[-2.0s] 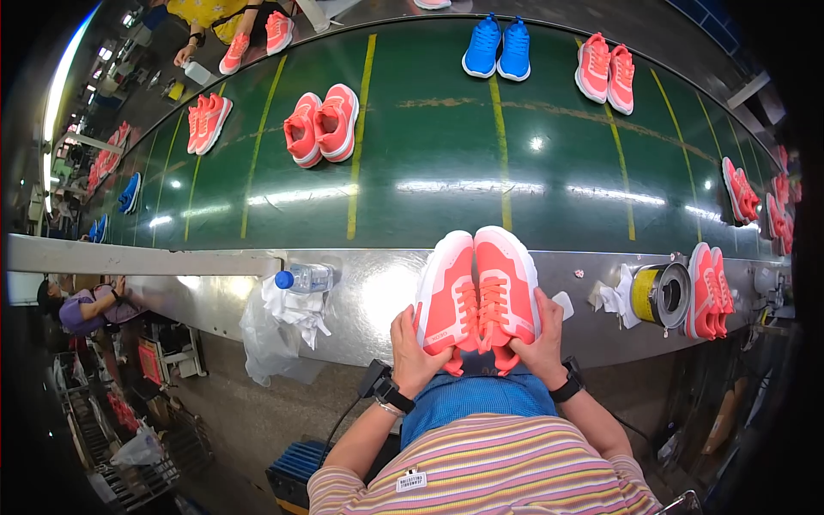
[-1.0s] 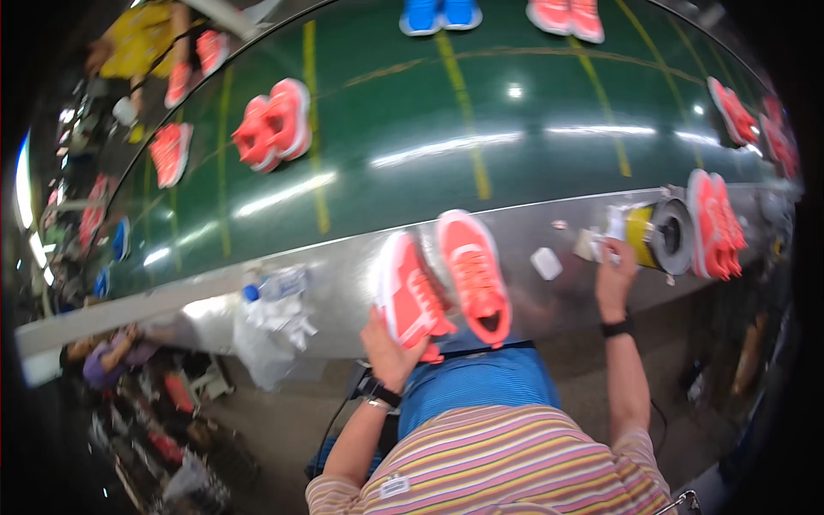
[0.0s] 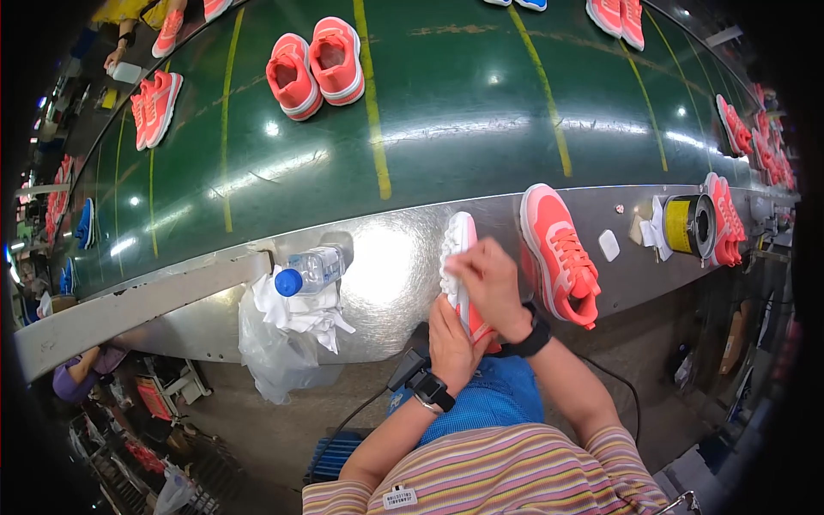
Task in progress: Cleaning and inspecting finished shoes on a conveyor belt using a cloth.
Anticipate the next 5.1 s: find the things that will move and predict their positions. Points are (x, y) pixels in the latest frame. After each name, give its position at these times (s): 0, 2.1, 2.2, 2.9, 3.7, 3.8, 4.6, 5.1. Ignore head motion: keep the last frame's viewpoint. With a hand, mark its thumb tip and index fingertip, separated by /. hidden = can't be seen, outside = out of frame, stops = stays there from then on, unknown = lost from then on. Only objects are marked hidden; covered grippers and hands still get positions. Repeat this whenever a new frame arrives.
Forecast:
coral sneaker with white sole: (463, 270) (456, 275) (454, 274) (473, 282) (454, 282) (452, 285) (455, 315) (462, 286)
small white cloth: (448, 272) (484, 257) (484, 265) (469, 217) (489, 310) (504, 296) (435, 254) (462, 381)
left hand: (487, 332)/(443, 294) (470, 330)/(439, 294) (470, 330)/(438, 294) (481, 325)/(443, 292) (465, 324)/(431, 282) (462, 322)/(433, 281) (420, 294)/(444, 292) (423, 283)/(448, 279)
right hand: (453, 263)/(454, 256) (463, 262)/(460, 257) (462, 270)/(459, 265) (457, 214)/(458, 212) (468, 299)/(469, 295) (480, 288)/(480, 282) (434, 244)/(437, 241) (461, 350)/(460, 346)

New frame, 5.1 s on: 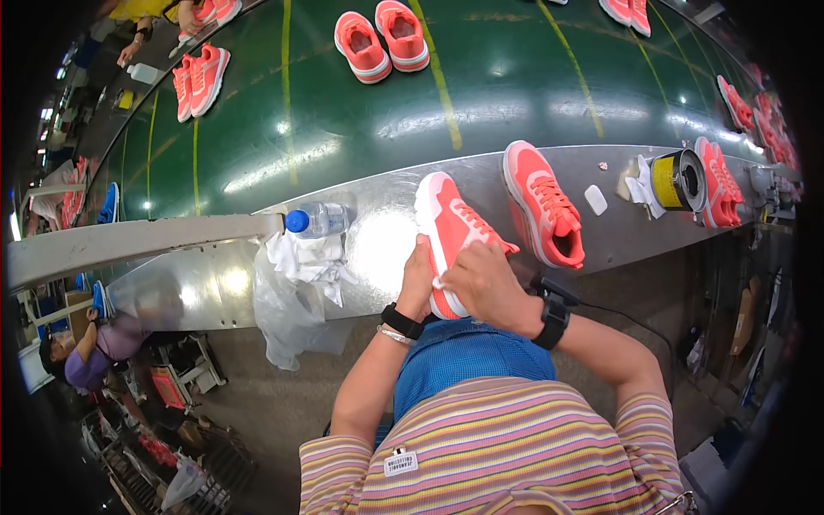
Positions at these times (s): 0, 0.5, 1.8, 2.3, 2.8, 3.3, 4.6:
coral sneaker with white sole: (455, 238) (411, 184) (396, 158) (396, 178) (399, 185) (401, 187) (409, 201)
small white cloth: (439, 282) (472, 245) (467, 212) (487, 206) (465, 228) (480, 230) (495, 253)
left hand: (417, 235)/(442, 235) (379, 186)/(400, 165) (382, 187)/(383, 173) (357, 193)/(382, 166) (364, 200)/(390, 172) (368, 206)/(389, 179) (380, 213)/(398, 192)
right hand: (451, 288)/(450, 284) (473, 250)/(479, 244) (466, 210)/(478, 213) (487, 207)/(492, 204) (457, 233)/(464, 228) (469, 232)/(474, 232) (496, 249)/(494, 246)

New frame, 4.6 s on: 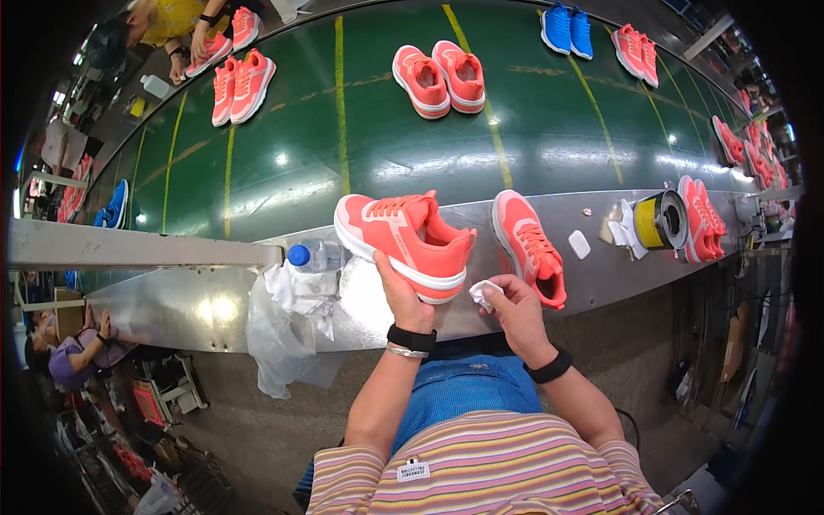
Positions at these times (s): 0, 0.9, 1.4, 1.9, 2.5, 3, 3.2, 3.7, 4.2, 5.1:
coral sneaker with white sole: (404, 242) (414, 243) (410, 238) (413, 240) (415, 239) (411, 238) (410, 241) (414, 246) (463, 261) (603, 152)
coral sneaker with white sole: (529, 247) (529, 247) (529, 247) (529, 247) (529, 247) (529, 247) (529, 247) (529, 247) (529, 247) (623, 141)
small white cloth: (483, 294) (466, 297) (448, 300) (463, 294) (462, 298) (479, 288) (485, 283) (457, 273) (602, 245) (602, 234)
left hand: (377, 252)/(394, 232) (385, 255)/(403, 239) (383, 254)/(403, 237) (385, 254)/(402, 236) (385, 254)/(401, 237) (381, 249)/(398, 231) (378, 247)/(397, 230) (385, 252)/(409, 235) (435, 258)/(463, 255) (483, 218)/(476, 217)
right hand: (484, 289)/(483, 287) (462, 284)/(466, 283) (457, 297)/(455, 288) (461, 286)/(467, 282) (462, 285)/(467, 285) (481, 281)/(485, 278) (489, 277)/(490, 274) (452, 276)/(459, 271) (595, 241)/(595, 236) (621, 195)/(605, 176)

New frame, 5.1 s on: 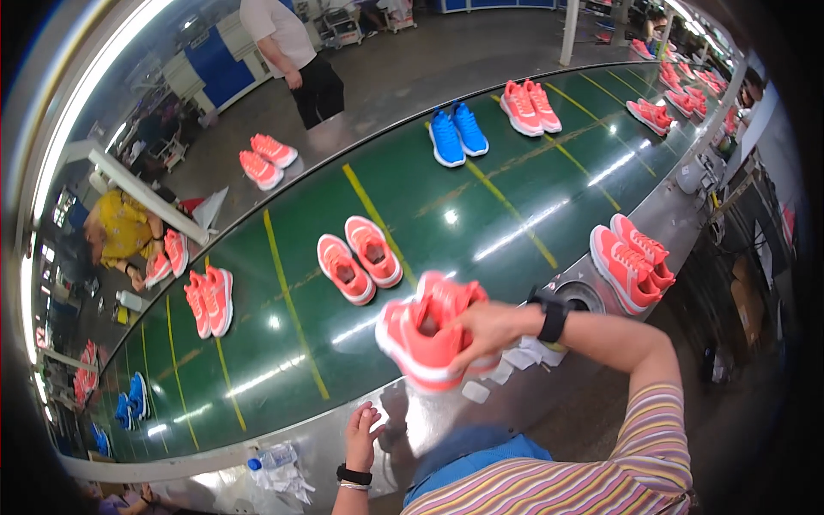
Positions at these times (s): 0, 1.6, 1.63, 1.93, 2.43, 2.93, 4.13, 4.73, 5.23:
coral sneaker with white sole: (417, 345) (529, 216) stops
coral sneaker with white sole: (453, 304) (558, 203) stops
coral sneaker with white sole: (345, 269) (349, 430) (351, 430) (364, 423) (375, 437) (377, 440) (362, 440) (357, 445) (357, 445)
coral sneaker with white sole: (373, 251) (393, 421) (396, 419) (418, 406) (447, 408) (450, 411) (442, 410) (420, 427) (435, 423)
small white cloth: (500, 372) (500, 372) (500, 372) (500, 372) (500, 372) (500, 372) (500, 372) (491, 365) (445, 436)
left hand: (366, 411)/(371, 404) (371, 481)/(360, 468) (368, 478)/(352, 465) (370, 444)/(360, 430) (364, 456)/(369, 443) (367, 458)/(373, 445) (354, 474)/(335, 448) (415, 462)/(412, 446) (431, 463)/(412, 440)
right hand: (456, 370)/(449, 345) (395, 462)/(405, 426) (399, 459)/(409, 423) (411, 438)/(417, 410) (443, 435)/(435, 424) (448, 434)/(441, 424) (443, 431)/(435, 420) (496, 378)/(496, 367) (450, 426)/(450, 422)

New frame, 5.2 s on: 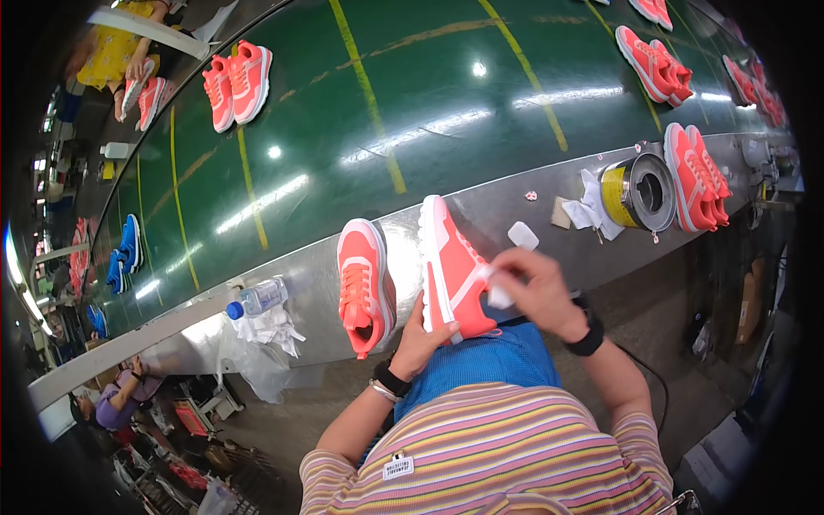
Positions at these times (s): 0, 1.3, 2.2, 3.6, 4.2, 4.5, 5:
coral sneaker with white sole: (452, 270) (464, 281) (450, 279) (452, 269) (417, 266) (408, 265) (433, 266)
small white cloth: (497, 291) (433, 208) (456, 307) (451, 330) (467, 311) (410, 326) (477, 232)
left hand: (456, 323)/(432, 288) (472, 334)/(440, 297) (457, 330)/(442, 294) (433, 295)/(461, 284) (398, 279)/(439, 272) (390, 287)/(428, 278) (413, 299)/(448, 297)
right hand: (497, 277)/(499, 273) (444, 214)/(445, 212) (466, 307)/(465, 307) (470, 326)/(467, 316) (483, 313)/(486, 305) (426, 308)/(432, 302) (484, 226)/(486, 227)

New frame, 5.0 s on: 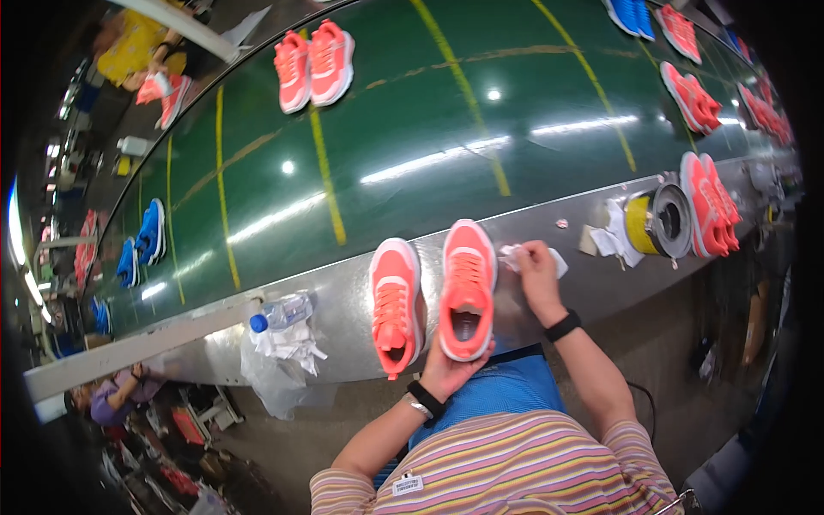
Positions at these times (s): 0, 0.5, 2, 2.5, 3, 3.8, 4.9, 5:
coral sneaker with white sole: (395, 305) (395, 305) (398, 320) (395, 315) (400, 291) (411, 290) stops
small white cloth: (511, 256) (504, 280) (378, 269) (416, 362) (418, 326) hidden (579, 236) (579, 236)
left hand: (443, 322)/(476, 320) (392, 353)/(380, 337) (397, 357)/(403, 349) (393, 352)/(402, 342) (415, 337)/(363, 316) (393, 330)/(390, 309) (426, 335)/(373, 302) (424, 335)/(371, 302)
right hand: (515, 251)/(516, 252) (505, 275)/(505, 267) (380, 267)/(382, 265) (407, 356)/(416, 351) (417, 320)/(417, 316) (403, 336)/(404, 334) (478, 336)/(491, 301) (474, 323)/(491, 294)

